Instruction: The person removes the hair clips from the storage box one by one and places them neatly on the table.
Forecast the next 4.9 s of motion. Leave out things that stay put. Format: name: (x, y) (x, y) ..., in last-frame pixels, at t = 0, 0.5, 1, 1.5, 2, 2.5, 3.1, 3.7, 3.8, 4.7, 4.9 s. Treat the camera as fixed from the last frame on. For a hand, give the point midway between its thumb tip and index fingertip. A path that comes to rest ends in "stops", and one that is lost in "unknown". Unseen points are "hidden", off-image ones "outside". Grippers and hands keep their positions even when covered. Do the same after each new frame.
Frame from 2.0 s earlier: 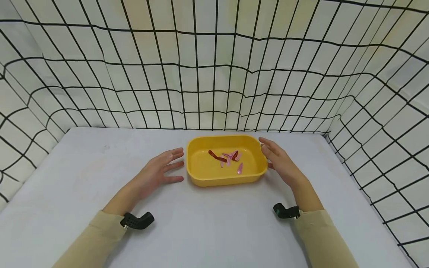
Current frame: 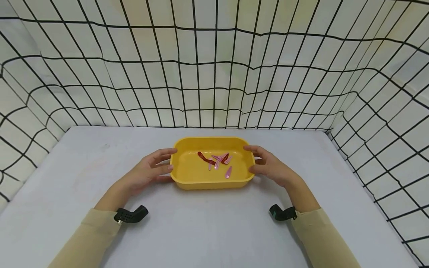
yellow plastic storage box: (212, 162) (208, 165) (198, 167) (216, 163) stops
bright pink hair clip: (229, 172) (229, 172) (229, 172) (229, 172) hidden hidden (226, 172) (231, 153) (235, 149) (262, 144) (263, 145)
left hand: (168, 160) (164, 162) (152, 163) (166, 162) (171, 159) stops
right hand: (237, 158) (234, 161) (224, 162) (219, 161) (220, 172) (217, 177) (214, 173) (219, 153) (223, 149) (250, 139) (251, 141)

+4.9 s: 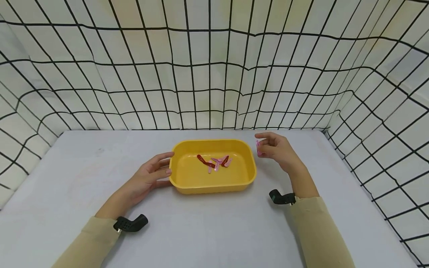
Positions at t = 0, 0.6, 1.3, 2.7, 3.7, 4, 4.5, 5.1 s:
bright pink hair clip: (259, 147) (259, 155) (259, 162) stops
light pink hair clip: (217, 166) (217, 166) (217, 166) (217, 166) (218, 169) (218, 169) (220, 162) (238, 150)
right hand: (248, 142) (248, 150) (250, 155) (212, 158) (212, 172) (211, 171) (210, 161) (228, 149)

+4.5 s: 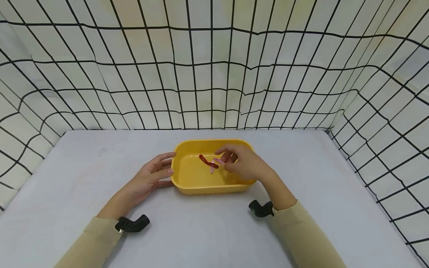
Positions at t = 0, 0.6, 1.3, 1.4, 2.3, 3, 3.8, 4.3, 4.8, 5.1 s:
light pink hair clip: (222, 162) (240, 151) (257, 144) (260, 144) (270, 153) (267, 160) stops
right hand: (212, 161) (230, 149) (248, 140) (249, 139) (259, 147) (256, 155) (248, 144) (225, 151) (218, 160) (218, 167)

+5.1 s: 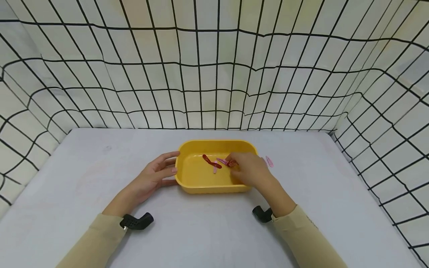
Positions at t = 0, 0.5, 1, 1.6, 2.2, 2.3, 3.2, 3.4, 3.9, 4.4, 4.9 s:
light pink hair clip: hidden hidden hidden hidden (248, 150) (249, 150) (255, 144) (261, 144) (268, 144) (273, 147) (274, 154)
right hand: (221, 166) (221, 170) (223, 170) (228, 157) (237, 149) (236, 146) (246, 138) (251, 137) (257, 137) (264, 141) (265, 148)

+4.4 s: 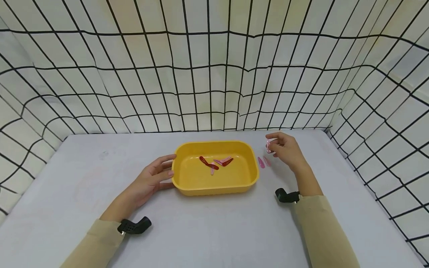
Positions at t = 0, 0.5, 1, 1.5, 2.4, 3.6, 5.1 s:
light pink hair clip: (269, 147) (270, 153) (272, 157) (272, 160) stops
right hand: (259, 141) (261, 147) (262, 153) (262, 155) (241, 144) (202, 165) (200, 164)

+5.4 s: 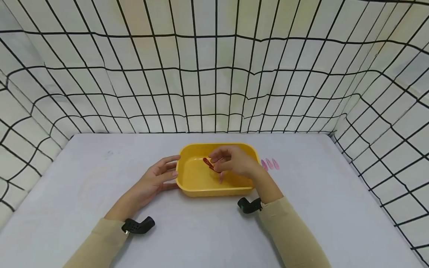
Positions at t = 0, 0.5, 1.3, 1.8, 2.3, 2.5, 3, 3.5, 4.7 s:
dark red hair clip: (217, 165) (218, 158) (250, 149) (269, 145) (273, 147) (275, 148) (278, 154) (283, 160) (284, 164)
right hand: (204, 163) (207, 152) (237, 144) (258, 140) (261, 142) (263, 143) (266, 148) (272, 156) (268, 149)

